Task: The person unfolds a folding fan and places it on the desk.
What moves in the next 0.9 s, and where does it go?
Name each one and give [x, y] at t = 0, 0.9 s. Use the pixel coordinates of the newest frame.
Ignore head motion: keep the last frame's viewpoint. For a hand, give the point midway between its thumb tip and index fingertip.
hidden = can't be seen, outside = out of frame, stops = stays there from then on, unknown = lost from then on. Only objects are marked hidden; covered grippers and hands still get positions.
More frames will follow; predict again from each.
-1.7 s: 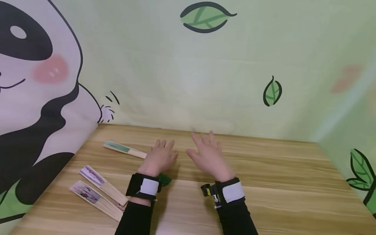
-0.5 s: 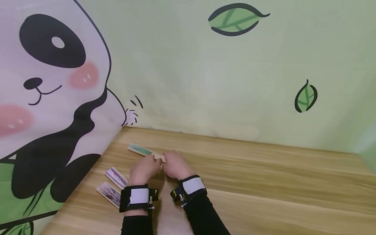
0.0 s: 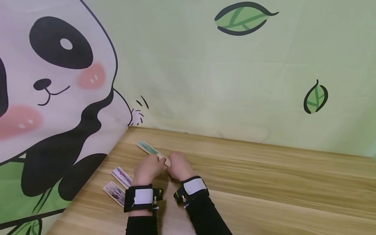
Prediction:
green folding fan with green tassel: [155, 153] [166, 152]
right hand: [171, 163] [179, 162]

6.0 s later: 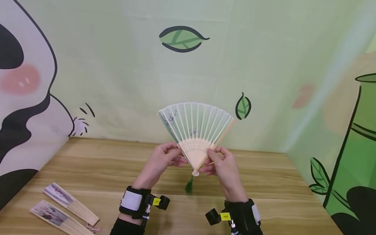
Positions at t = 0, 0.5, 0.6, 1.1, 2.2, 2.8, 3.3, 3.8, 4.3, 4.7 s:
green folding fan with green tassel: [196, 134] [197, 132] [197, 132] [197, 131] [197, 130] [198, 127] [202, 124] [205, 122] [208, 120] [212, 119]
left hand: [183, 145] [183, 145] [183, 145] [183, 145] [182, 145] [181, 145] [183, 143] [183, 143] [187, 141] [191, 140]
right hand: [205, 149] [207, 146] [208, 147] [209, 147] [210, 146] [211, 145] [216, 143] [220, 142] [224, 142] [229, 142]

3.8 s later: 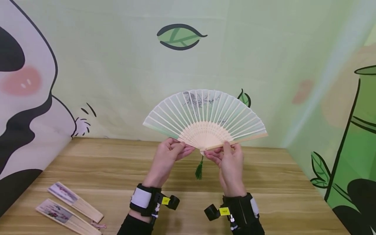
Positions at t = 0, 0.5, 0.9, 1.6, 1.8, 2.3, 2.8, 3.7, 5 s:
green folding fan with green tassel: [204, 119] [207, 117] [211, 116] [210, 117] [213, 118] [241, 128] [261, 157] [261, 166] [261, 167]
left hand: [183, 141] [187, 138] [191, 138] [191, 138] [188, 135] [190, 143] [217, 167] [216, 170] [190, 156]
right hand: [220, 139] [223, 139] [228, 138] [227, 139] [231, 139] [254, 147] [275, 167] [272, 175] [226, 151]

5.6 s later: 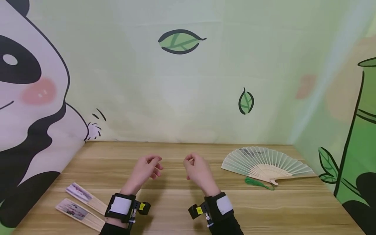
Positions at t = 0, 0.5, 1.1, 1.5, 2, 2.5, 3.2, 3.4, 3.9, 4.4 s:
white folding fan with red blossoms: [90, 199] [90, 199] [90, 199] [93, 205] [95, 203] [132, 167] [176, 145] stops
left hand: [161, 156] [116, 157] [96, 188] [100, 193] [103, 189] [130, 166] [180, 150] [180, 149] [180, 152] [178, 153]
right hand: [183, 157] [149, 162] [117, 183] [109, 203] [110, 206] [142, 178] [180, 161] [179, 158] [182, 152] [180, 151]

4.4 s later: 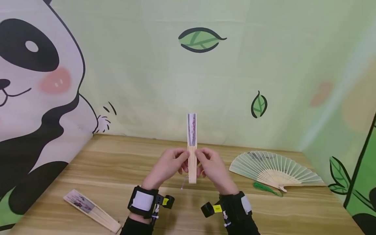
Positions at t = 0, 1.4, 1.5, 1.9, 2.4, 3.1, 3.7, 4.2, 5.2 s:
white folding fan with red blossoms: [192, 148] [195, 147] [195, 147] [196, 146] [196, 146] [196, 142] [196, 139] [196, 135] [199, 133]
right hand: [191, 151] [196, 150] [196, 149] [197, 148] [197, 147] [198, 147] [201, 144] [203, 143] [205, 141]

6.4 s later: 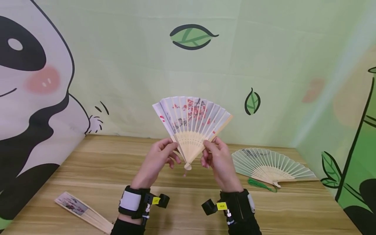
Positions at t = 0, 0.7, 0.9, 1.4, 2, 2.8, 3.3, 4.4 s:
white folding fan with red blossoms: [190, 130] [190, 128] [190, 128] [190, 126] [190, 125] [190, 122] [190, 120] [190, 117]
left hand: [179, 141] [176, 140] [176, 140] [176, 140] [175, 139] [172, 139] [172, 138] [167, 137]
right hand: [200, 138] [203, 138] [203, 138] [204, 137] [205, 137] [207, 135] [210, 136] [211, 135]

